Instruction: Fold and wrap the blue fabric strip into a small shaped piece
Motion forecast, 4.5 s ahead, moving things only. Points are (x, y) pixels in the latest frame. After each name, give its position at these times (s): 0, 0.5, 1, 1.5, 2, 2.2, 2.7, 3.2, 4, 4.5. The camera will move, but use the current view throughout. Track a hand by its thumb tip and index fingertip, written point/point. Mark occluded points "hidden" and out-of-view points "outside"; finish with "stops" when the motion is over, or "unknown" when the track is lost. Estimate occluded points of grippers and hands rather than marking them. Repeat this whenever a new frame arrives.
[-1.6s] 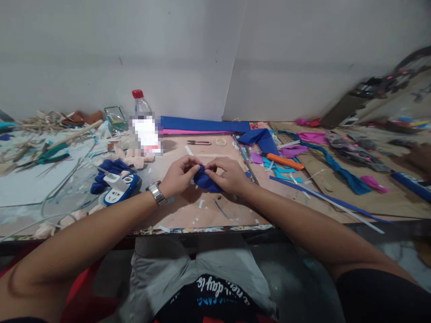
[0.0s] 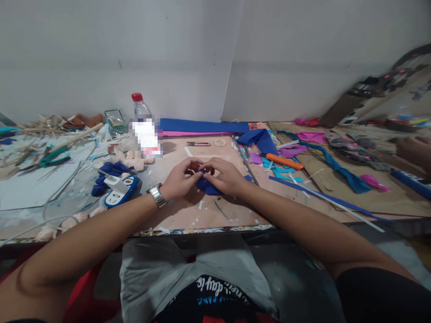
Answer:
left hand: (204, 173)/(204, 165) (200, 168)/(202, 167) (201, 169)/(203, 168) (203, 171)/(202, 169) (202, 168)/(198, 165) (203, 169)/(199, 166) (203, 168)/(199, 166) (203, 170)/(203, 165) (202, 177)/(207, 162) (201, 177)/(204, 176)

